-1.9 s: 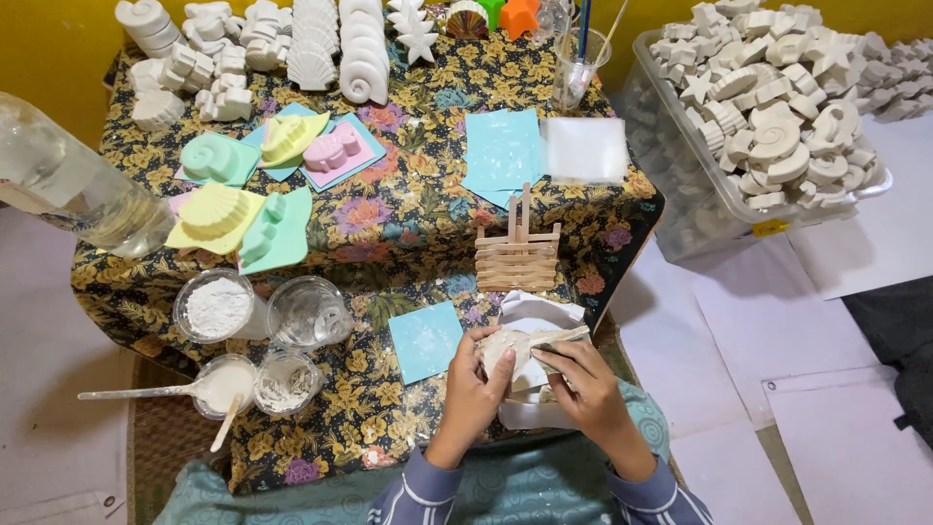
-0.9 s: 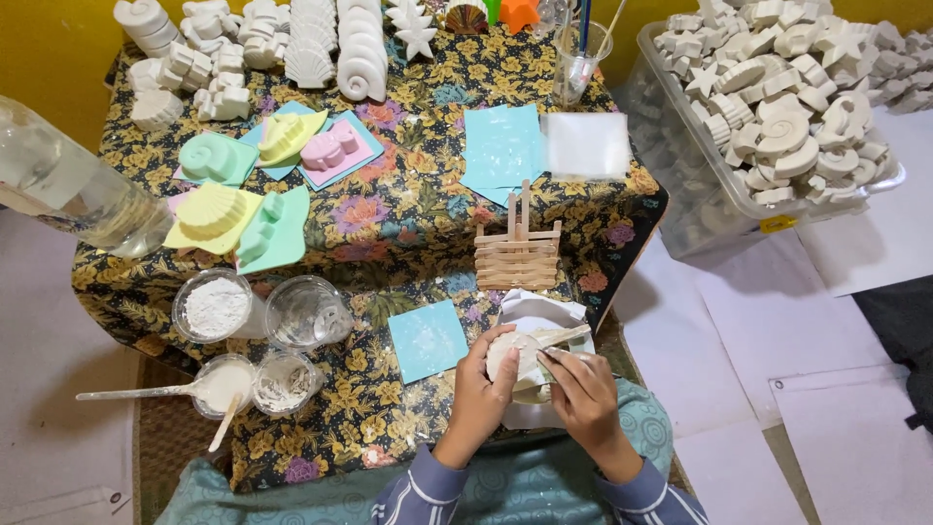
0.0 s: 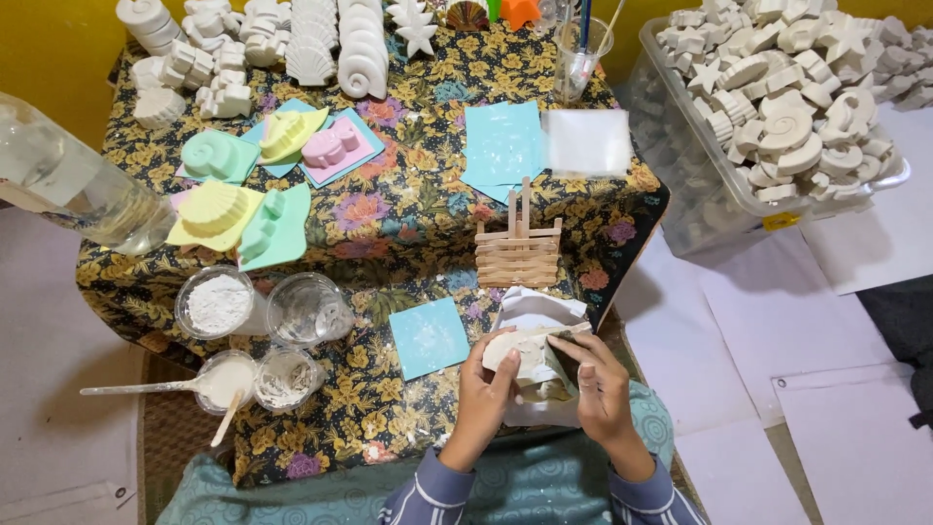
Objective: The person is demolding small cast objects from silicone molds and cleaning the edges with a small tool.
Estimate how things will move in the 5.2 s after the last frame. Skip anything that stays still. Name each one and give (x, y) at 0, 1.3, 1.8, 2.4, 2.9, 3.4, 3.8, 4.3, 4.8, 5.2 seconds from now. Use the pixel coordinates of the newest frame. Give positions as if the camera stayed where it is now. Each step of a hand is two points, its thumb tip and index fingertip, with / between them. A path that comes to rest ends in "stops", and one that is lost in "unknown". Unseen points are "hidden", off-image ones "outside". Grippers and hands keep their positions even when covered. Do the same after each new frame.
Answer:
folded gray-green sandpaper: (564, 360) (554, 379) (551, 378) (547, 374) (542, 371) (545, 371) (544, 369) (563, 365) (544, 356) (547, 359)
left hand: (516, 355)/(516, 334) (531, 364)/(522, 339) (530, 362)/(517, 335) (525, 359)/(514, 332) (522, 367)/(520, 338) (518, 368)/(513, 339) (524, 374)/(517, 352) (517, 362)/(508, 337) (507, 349)/(506, 338) (513, 359)/(510, 337)
right hand: (574, 362)/(554, 341) (559, 355)/(575, 373) (555, 349)/(569, 366) (548, 347)/(564, 365) (542, 353)/(556, 363) (540, 350)/(560, 361) (536, 345)/(557, 359) (537, 348)/(553, 354) (531, 351)/(539, 346) (530, 352)/(548, 355)

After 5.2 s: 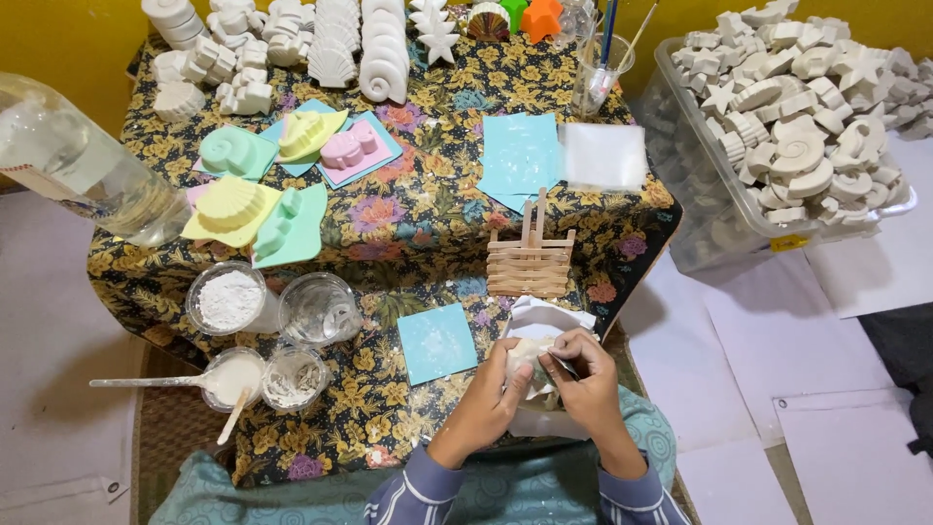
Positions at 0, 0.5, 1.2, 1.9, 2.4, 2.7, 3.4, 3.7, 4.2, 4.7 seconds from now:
white plaster shell cast: (525, 360) (527, 365) (521, 365) (523, 368) (520, 360) (518, 359) (507, 372) (503, 366) (511, 368) (518, 368)
folded gray-green sandpaper: (560, 369) (552, 369) (559, 356) (546, 353) (546, 350) (547, 351) (551, 357) (571, 344) (539, 369) (542, 367)
left hand: (527, 368)/(524, 346) (528, 373)/(532, 353) (528, 376)/(517, 335) (528, 388)/(522, 346) (529, 379)/(528, 345) (517, 368)/(517, 347) (515, 389)/(507, 364) (507, 363)/(507, 351) (526, 374)/(526, 346) (526, 389)/(530, 345)
right hand: (543, 361)/(561, 365) (543, 362)/(560, 366) (558, 338)/(564, 324) (557, 341)/(548, 334) (536, 376)/(535, 338) (539, 367)/(549, 330) (553, 375)/(571, 347) (589, 365)/(599, 368) (548, 378)/(556, 375) (556, 374)/(570, 390)

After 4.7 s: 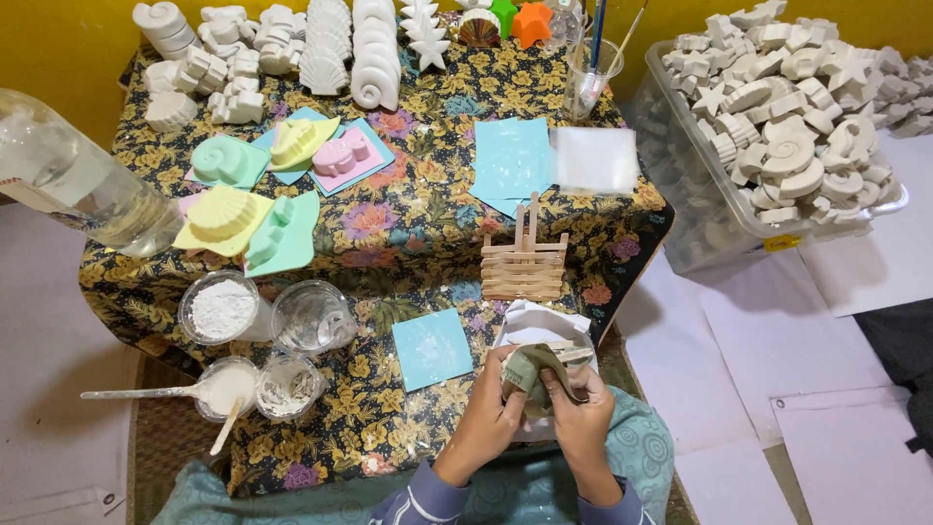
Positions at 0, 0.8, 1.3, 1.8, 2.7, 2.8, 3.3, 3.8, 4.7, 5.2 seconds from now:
folded gray-green sandpaper: (535, 372) (555, 341) (549, 374) (546, 369) (543, 387) (543, 385) (544, 384) (557, 359) (550, 370) (537, 352)
left hand: (519, 394)/(521, 349) (504, 369)/(503, 349) (509, 370)/(501, 348) (511, 363)/(508, 350) (511, 369)/(511, 354) (512, 367)/(512, 352) (507, 369)/(509, 351) (512, 365)/(515, 353) (504, 367)/(504, 348) (510, 376)/(489, 351)
right hand: (548, 378)/(563, 394) (562, 346)/(574, 359) (538, 398)/(534, 351) (543, 370)/(550, 361) (540, 389)/(556, 382) (541, 387)/(554, 379) (542, 389)/(554, 379) (554, 365)/(564, 360) (527, 383)/(528, 357) (554, 357)/(548, 344)

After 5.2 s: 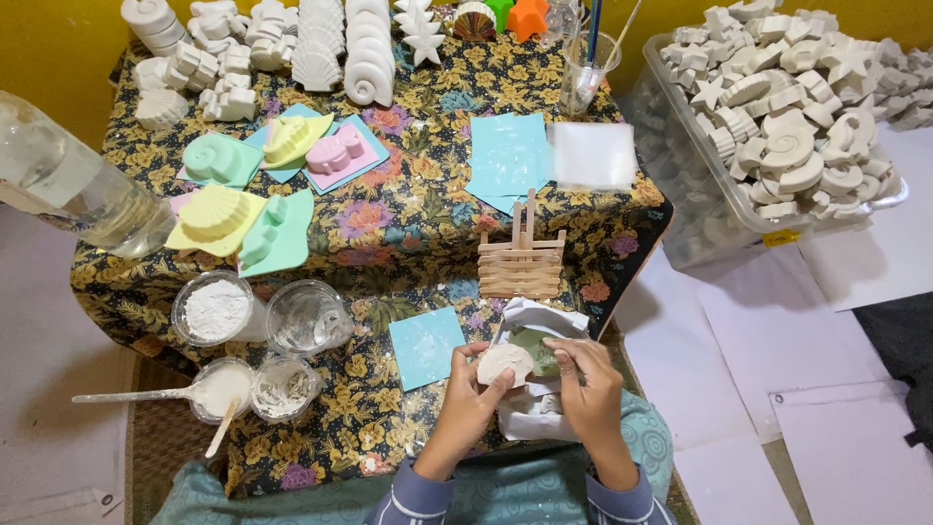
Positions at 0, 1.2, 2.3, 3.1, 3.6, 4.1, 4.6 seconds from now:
white plaster shell cast: (504, 365) (508, 374) (521, 394) (506, 361) (523, 367) stops
folded gray-green sandpaper: (536, 350) (553, 384) (559, 380) (581, 367) (575, 380) (569, 381) (564, 387)
left hand: (509, 374)/(488, 348) (501, 357)/(510, 364) (528, 378)/(533, 379) (505, 359)/(513, 348) (515, 394)/(522, 359) stops
right hand: (554, 354)/(547, 341) (537, 380)/(548, 381) (540, 378)/(555, 381) (575, 373)/(574, 349) (554, 364)/(551, 369) (546, 365)/(549, 370) (545, 372)/(546, 374)

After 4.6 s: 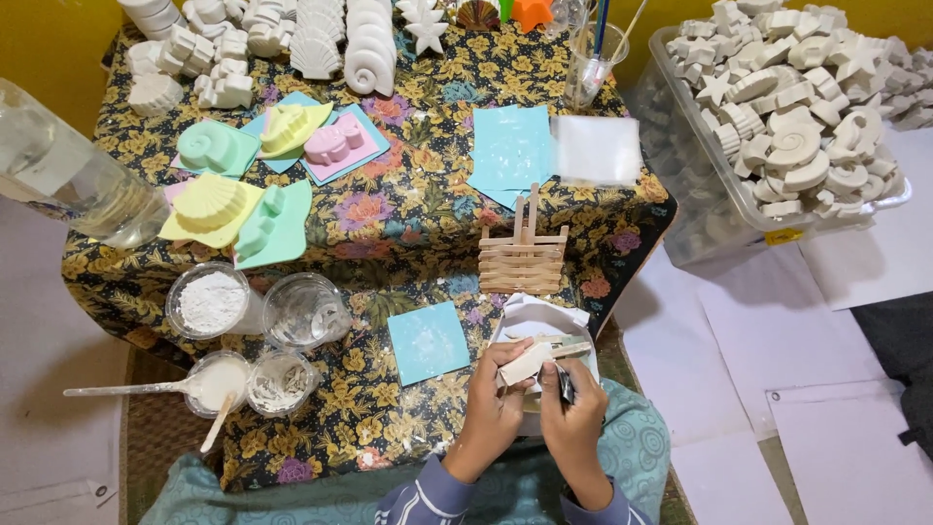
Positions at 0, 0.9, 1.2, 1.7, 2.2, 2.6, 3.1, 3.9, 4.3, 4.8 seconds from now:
white plaster shell cast: (525, 363) (520, 372) (521, 370) (520, 365) (529, 381) (522, 372) (522, 378) (518, 382) (513, 381) (510, 382)
left hand: (521, 388)/(523, 357) (517, 356)/(527, 361) (516, 355)/(523, 359) (510, 350)/(524, 353) (528, 366)/(535, 372) (523, 372)/(523, 360) (530, 385)/(528, 369) (529, 395)/(531, 378) (521, 396)/(525, 383) (512, 390)/(517, 378)
right hand: (545, 368)/(546, 371) (550, 365)/(550, 373) (550, 372)/(550, 382) (544, 376)/(545, 388) (547, 387)/(542, 347) (583, 388)/(558, 357) (551, 384)/(570, 377) (549, 397)/(564, 390) (558, 403)/(557, 384) (559, 397)/(560, 379)

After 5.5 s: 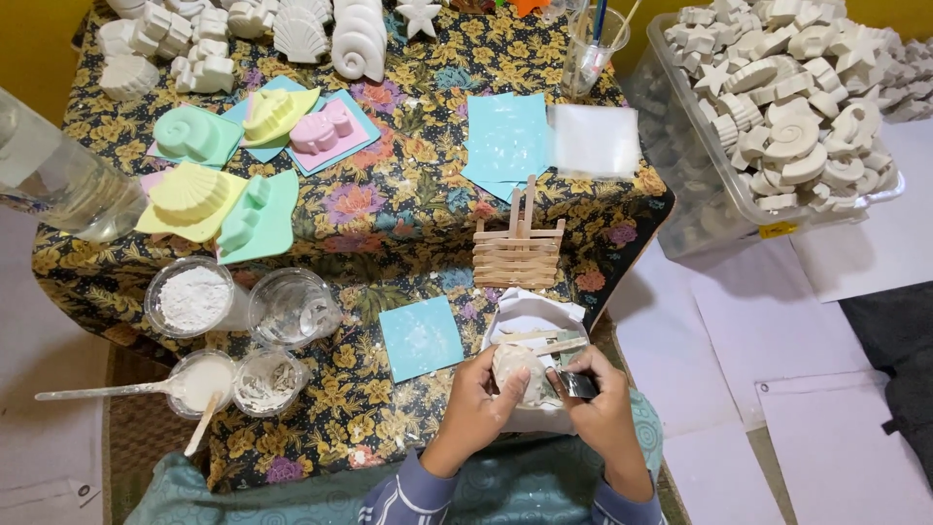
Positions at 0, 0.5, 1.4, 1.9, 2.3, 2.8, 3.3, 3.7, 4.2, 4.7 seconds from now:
folded gray-green sandpaper: (576, 384) (569, 386) (588, 342) (584, 359) (559, 375) (553, 376) (559, 370) (580, 364) (574, 367) (571, 379)
left hand: (524, 376)/(525, 370) (526, 378)/(525, 373) (528, 387)/(527, 349) (518, 371)/(518, 343) (514, 373)/(514, 361) (516, 379)/(520, 370) (515, 372)/(529, 370) (528, 400)/(526, 373) (516, 365)/(520, 349) (529, 381)/(530, 360)
right hand: (550, 381)/(571, 377) (554, 387)/(573, 382) (550, 341)/(558, 328) (575, 352)/(572, 357) (537, 373)/(553, 375) (528, 371)/(550, 376) (530, 403)/(529, 335) (541, 366)/(546, 345) (583, 372)/(569, 328) (544, 365)/(548, 356)

